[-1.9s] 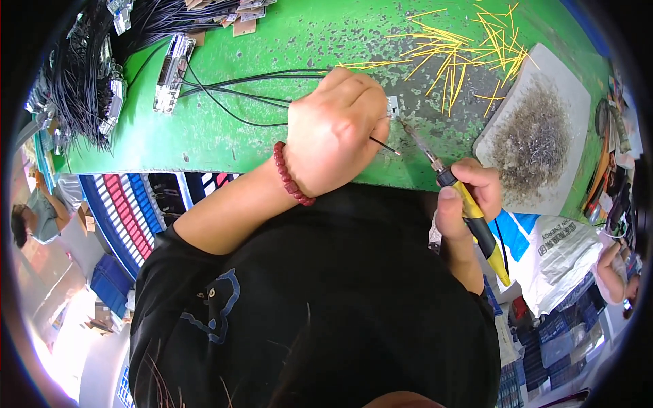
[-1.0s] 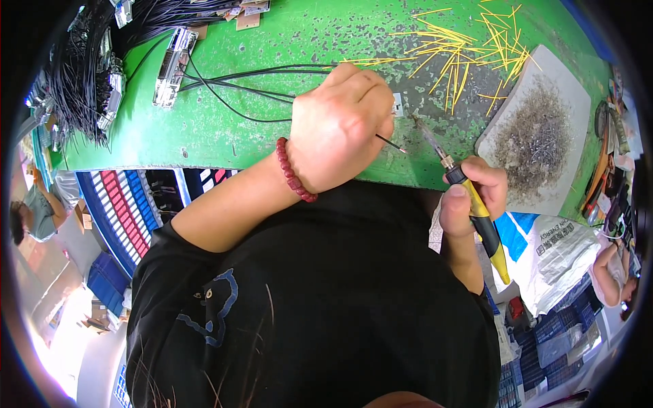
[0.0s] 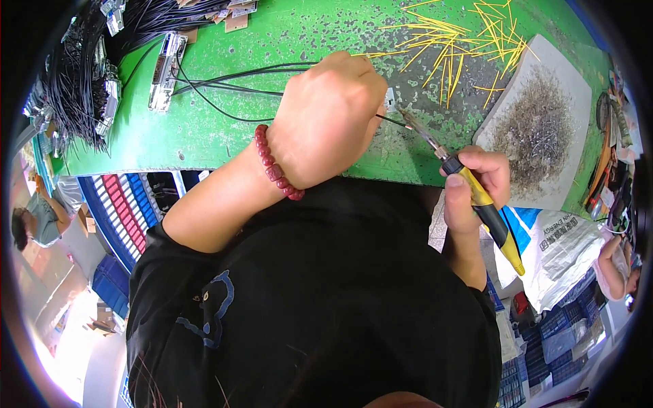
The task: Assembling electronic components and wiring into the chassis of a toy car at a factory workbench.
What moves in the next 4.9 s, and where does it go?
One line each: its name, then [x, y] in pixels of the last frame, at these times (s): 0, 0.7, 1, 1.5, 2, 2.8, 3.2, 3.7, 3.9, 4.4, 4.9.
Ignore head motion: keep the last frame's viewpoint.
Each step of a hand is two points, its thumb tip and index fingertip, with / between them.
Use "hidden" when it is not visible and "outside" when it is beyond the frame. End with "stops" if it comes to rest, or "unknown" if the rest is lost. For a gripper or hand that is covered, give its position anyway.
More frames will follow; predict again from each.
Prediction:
yellow and black soldering iron: [475, 191] [474, 191] [472, 186] [478, 168] [451, 145] [445, 142] [441, 139] [479, 166] [487, 189] [471, 192] [475, 190]
right hand: [446, 178]/[465, 159] [439, 172]/[457, 152] [439, 170]/[457, 152] [433, 127]/[452, 101] [413, 110]/[423, 81] [414, 107]/[420, 76] [400, 107]/[406, 74] [454, 133]/[462, 93] [483, 189]/[474, 127] [441, 175]/[459, 157] [448, 174]/[466, 158]

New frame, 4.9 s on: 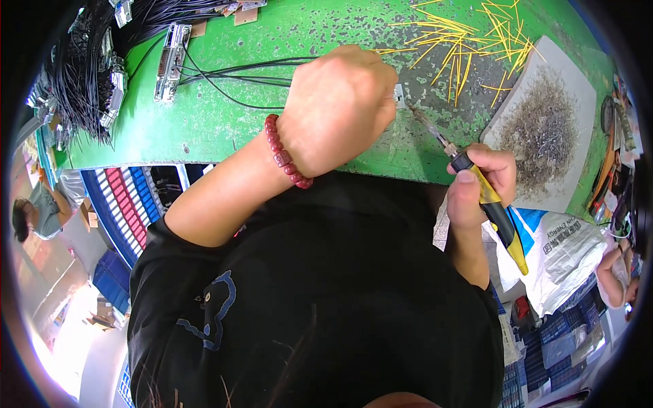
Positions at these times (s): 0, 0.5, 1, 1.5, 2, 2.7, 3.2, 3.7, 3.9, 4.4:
right hand: [456, 172]/[473, 156] [453, 172]/[470, 155] [452, 172]/[470, 155] [446, 169]/[464, 154] [455, 172]/[471, 155] [459, 172]/[474, 154] [457, 166]/[469, 148] [449, 163]/[466, 146] [455, 169]/[472, 152] [448, 151]/[464, 121]

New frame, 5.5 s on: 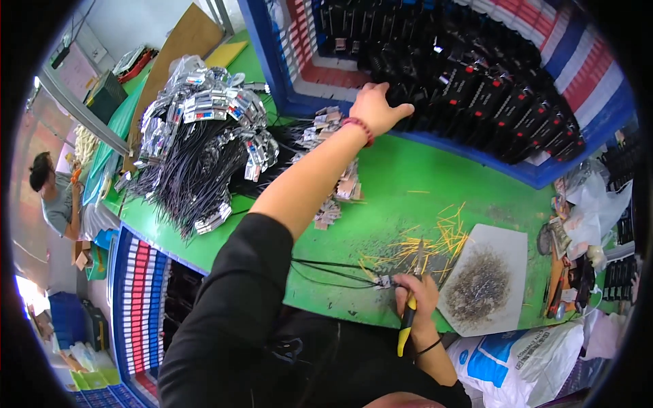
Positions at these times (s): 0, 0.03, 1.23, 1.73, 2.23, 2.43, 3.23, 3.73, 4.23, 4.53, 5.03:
yellow and black soldering iron: [411, 306] [414, 304] [452, 278] [461, 268] [434, 215] [431, 216] [421, 306] stops
black SWAT toy car body: [396, 76] [401, 76] [430, 224] [403, 221] [378, 223] [374, 226] [364, 229] stops
left hand: [411, 120]/[398, 112] [411, 111]/[398, 105] [405, 275]/[422, 259] [388, 200]/[392, 200] [377, 273]/[377, 272] [386, 280]/[385, 279] [385, 280]/[384, 279] [385, 281]/[383, 280] [384, 281]/[383, 279] [386, 282]/[384, 281] [385, 277]/[383, 276]
right hand: [400, 285]/[406, 279] [401, 284]/[406, 278] [441, 264]/[452, 262] [444, 261]/[441, 249] [418, 217]/[417, 219] [419, 219]/[414, 219] [404, 287]/[414, 280] [400, 288]/[411, 282] stops

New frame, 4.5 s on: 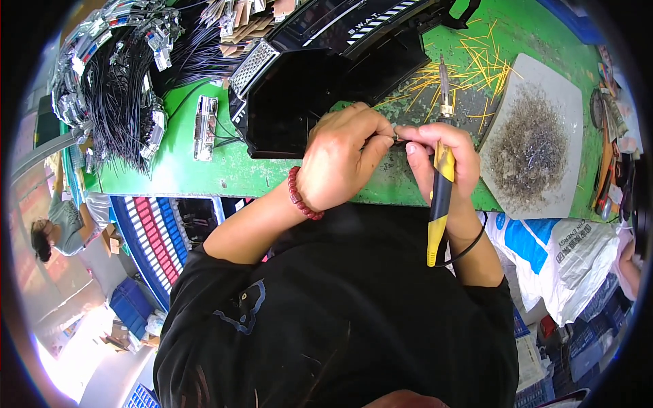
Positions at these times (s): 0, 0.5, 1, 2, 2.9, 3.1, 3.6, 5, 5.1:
yellow and black soldering iron: [444, 168] [448, 175] [447, 169] [417, 156] [551, 235] [554, 240] [549, 222] [464, 196] [464, 195]
left hand: [386, 138]/[382, 137] [382, 130]/[378, 130] [383, 134]/[378, 133] [381, 137]/[377, 135] [380, 129]/[378, 133] [373, 132]/[372, 135] [375, 130]/[372, 134] [383, 137]/[378, 137] [384, 137]/[378, 137]
right hand: [410, 144]/[421, 130] [411, 147]/[422, 136] [407, 141]/[421, 127] [405, 148]/[396, 130] [553, 218]/[554, 193] [550, 215]/[556, 207] [544, 189]/[550, 188] [437, 182]/[451, 169] [437, 182]/[450, 168]

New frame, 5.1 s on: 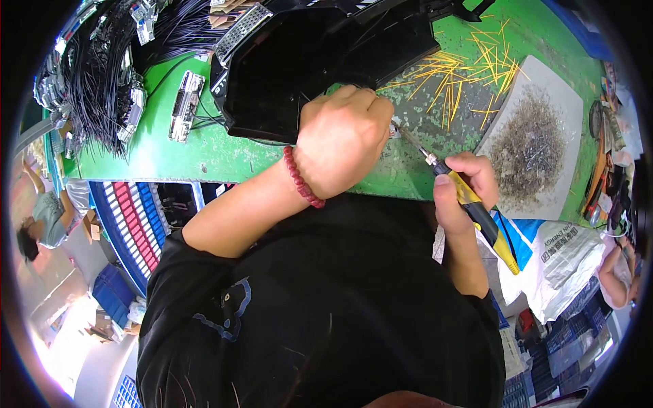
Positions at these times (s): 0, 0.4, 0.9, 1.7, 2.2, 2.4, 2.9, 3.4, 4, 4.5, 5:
yellow and black soldering iron: [463, 192] [469, 192] [469, 190] [466, 189] [470, 193] [469, 200] [464, 197] [424, 152] [483, 203] [465, 205] [471, 206]
right hand: [436, 175]/[450, 162] [442, 177]/[457, 163] [442, 175]/[456, 162] [438, 172]/[453, 159] [442, 175]/[458, 162] [442, 182]/[458, 171] [435, 183]/[456, 161] [401, 139]/[403, 113] [479, 195]/[471, 145] [439, 188]/[451, 172] [450, 192]/[463, 174]

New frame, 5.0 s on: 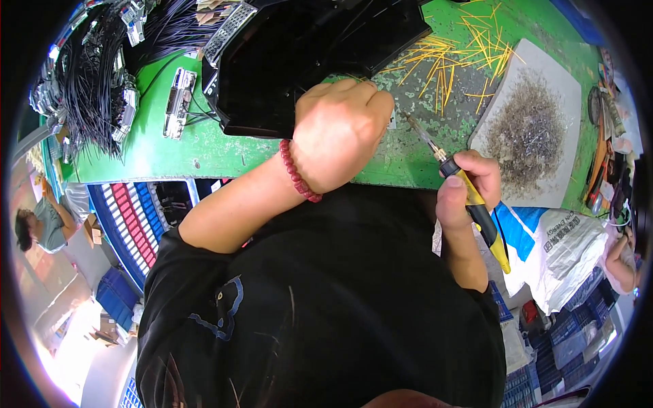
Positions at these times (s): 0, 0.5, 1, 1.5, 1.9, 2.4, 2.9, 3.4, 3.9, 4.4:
yellow and black soldering iron: [468, 192] [457, 179] [448, 130] [431, 153] [436, 149] [454, 181] [477, 181] [489, 181] [489, 176] [472, 179]
small circuit board wired to a chrome light bar: [391, 120] [392, 122] [407, 112] [417, 104] [424, 109] stops
left hand: [377, 110]/[371, 114] [374, 111]/[370, 113] [379, 122]/[383, 111] [392, 100]/[402, 92] [371, 134]/[416, 139] [393, 106]/[419, 109] [411, 156]/[416, 146] [411, 156]/[411, 152] [414, 154]/[414, 149] [410, 155]/[404, 148]
right hand: [446, 178]/[459, 160] [429, 144]/[435, 126] [421, 105]/[435, 91] [414, 127]/[416, 120] [414, 126]/[419, 116] [385, 187]/[435, 144] [437, 157]/[465, 142] [433, 169]/[478, 135] [435, 164]/[477, 137] [422, 159]/[459, 143]

